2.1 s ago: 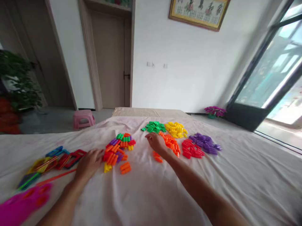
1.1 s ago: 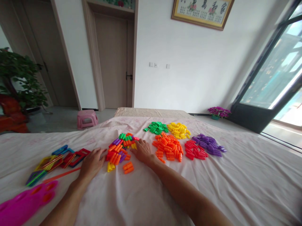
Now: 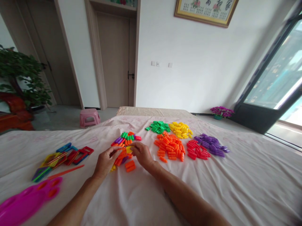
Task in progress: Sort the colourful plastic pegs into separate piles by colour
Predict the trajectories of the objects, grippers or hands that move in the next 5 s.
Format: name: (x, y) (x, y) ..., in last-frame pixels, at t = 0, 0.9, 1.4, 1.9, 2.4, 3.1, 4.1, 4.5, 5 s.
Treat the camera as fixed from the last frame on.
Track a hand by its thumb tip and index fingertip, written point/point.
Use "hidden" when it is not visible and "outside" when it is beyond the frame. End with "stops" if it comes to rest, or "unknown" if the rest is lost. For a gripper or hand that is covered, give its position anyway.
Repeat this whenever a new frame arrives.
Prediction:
yellow peg block: (129, 150) (183, 126) hidden hidden hidden hidden hidden hidden hidden
orange peg block: (123, 153) (128, 151) (128, 151) (130, 149) (169, 133) hidden hidden hidden hidden
orange peg block: hidden hidden hidden hidden (129, 153) (129, 153) (130, 153) (131, 153) (135, 145)
left hand: (120, 150)/(121, 148) (108, 148)/(110, 145) (108, 149)/(111, 147) stops
right hand: (132, 148)/(128, 147) (182, 126)/(182, 122) (138, 152)/(134, 148) (131, 154)/(131, 145) (169, 136)/(171, 130) (137, 155)/(135, 149) (131, 157)/(130, 150) (132, 156)/(131, 151) (137, 149)/(137, 143)

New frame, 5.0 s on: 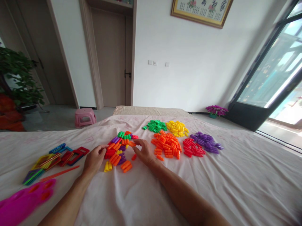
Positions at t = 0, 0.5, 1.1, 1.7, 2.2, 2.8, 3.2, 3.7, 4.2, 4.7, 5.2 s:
orange peg block: (132, 144) (154, 130) hidden hidden hidden hidden hidden hidden hidden hidden hidden
red peg block: (135, 137) (135, 137) (135, 137) (134, 137) (135, 140) (179, 131) hidden hidden hidden hidden hidden
orange triple peg block: (126, 166) (126, 166) (126, 166) (126, 166) (126, 166) (126, 166) (126, 166) (126, 166) (127, 166) (137, 152) (159, 136)
right hand: (134, 148)/(134, 142) (154, 132)/(154, 129) (170, 133)/(170, 131) (137, 145)/(135, 137) (136, 141)/(134, 140) (177, 131)/(177, 129) (186, 134)/(184, 130) (131, 162)/(130, 156) (125, 173)/(126, 163) (136, 155)/(138, 150) (156, 137)/(158, 134)

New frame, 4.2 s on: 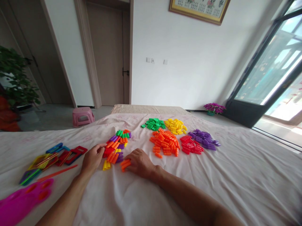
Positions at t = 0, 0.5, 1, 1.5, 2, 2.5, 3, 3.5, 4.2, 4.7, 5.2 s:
orange triple peg block: (126, 164) (136, 150) (157, 134) (170, 132) hidden hidden hidden hidden hidden hidden hidden
single orange peg: (133, 155) (133, 155) (133, 155) (133, 155) (133, 155) (133, 156) (135, 154) (138, 151) (143, 147) (169, 135) hidden
right hand: (124, 171)/(124, 161) (134, 153)/(137, 148) (154, 135)/(157, 132) (167, 131)/(169, 129) (143, 148)/(140, 145) (134, 159)/(132, 159) (137, 155)/(134, 155) (138, 154)/(137, 152) (142, 149)/(141, 148) (166, 133)/(166, 131) (144, 150)/(139, 148)

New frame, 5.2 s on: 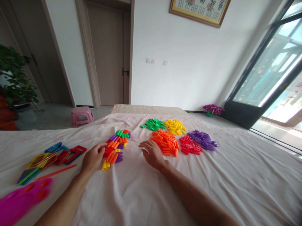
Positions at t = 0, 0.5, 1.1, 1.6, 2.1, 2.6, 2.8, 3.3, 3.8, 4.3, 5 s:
bunch of orange pegs: (112, 158) (114, 159) (118, 165) (119, 166) (119, 166) (119, 166) (119, 167) (120, 170) (125, 174) (159, 136) hidden
purple peg block: (119, 158) (122, 158) (127, 160) stops
wide red peg block: (108, 152) (108, 151) (111, 153) (110, 152) (110, 152) (110, 152) (110, 153) (110, 152) (110, 152) (110, 152) (113, 156)
left hand: (104, 148)/(106, 145) (110, 150)/(111, 145) (115, 153)/(113, 145) (114, 150)/(114, 145) (111, 150)/(112, 146) (111, 151)/(111, 148) (113, 152)/(112, 150) (113, 151)/(113, 149) (113, 152)/(114, 149) (113, 152)/(114, 150) (116, 154)/(119, 150)
right hand: (143, 150)/(138, 148) (140, 157)/(135, 155) (140, 158)/(133, 156) (139, 158)/(134, 158) (138, 158)/(134, 159) (136, 161)/(131, 155) (128, 177)/(120, 163) (125, 179)/(118, 166) (125, 180)/(120, 171) (158, 137)/(158, 130) (149, 146)/(143, 144)

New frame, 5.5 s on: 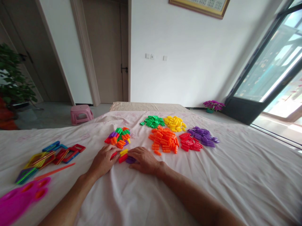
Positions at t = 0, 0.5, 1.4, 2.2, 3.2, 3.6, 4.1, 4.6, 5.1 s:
purple peg block: (131, 160) (134, 159) (149, 140) hidden (178, 125) (201, 132) hidden hidden hidden
yellow peg block: (124, 152) (124, 152) (124, 152) (124, 152) (124, 152) (124, 152) (124, 152) (129, 155) (152, 131)
right hand: (129, 168)/(126, 155) (135, 163)/(129, 158) (149, 142)/(147, 136) (143, 151)/(136, 148) (177, 127)/(176, 123) (200, 135)/(201, 130) (158, 138)/(150, 137) (132, 160)/(127, 152) (153, 134)/(151, 129)

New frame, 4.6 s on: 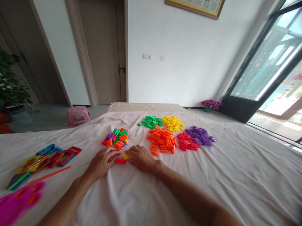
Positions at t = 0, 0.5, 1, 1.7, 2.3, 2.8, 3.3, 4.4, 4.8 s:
yellow peg block: (126, 156) (149, 132) (167, 124) hidden hidden hidden hidden hidden hidden
red peg block: (120, 161) (120, 161) (120, 161) (120, 169) (154, 135) (185, 130) hidden hidden hidden
wide red peg block: (111, 158) (110, 158) (110, 157) (109, 156) (110, 156) (109, 155) (112, 153) (125, 160) (145, 137)
left hand: (116, 157)/(121, 153) (117, 157)/(120, 153) (115, 156)/(119, 151) (114, 153)/(119, 150) (115, 154)/(118, 151) (114, 154)/(116, 149) (113, 155)/(111, 151) (117, 155)/(121, 154) (114, 152)/(115, 155)
right hand: (129, 161)/(124, 154) (150, 135)/(148, 129) (168, 128)/(165, 124) (120, 176)/(116, 171) (153, 136)/(150, 132) (184, 130)/(184, 126) (156, 139)/(149, 138) (125, 166)/(121, 159) (144, 141)/(143, 134)

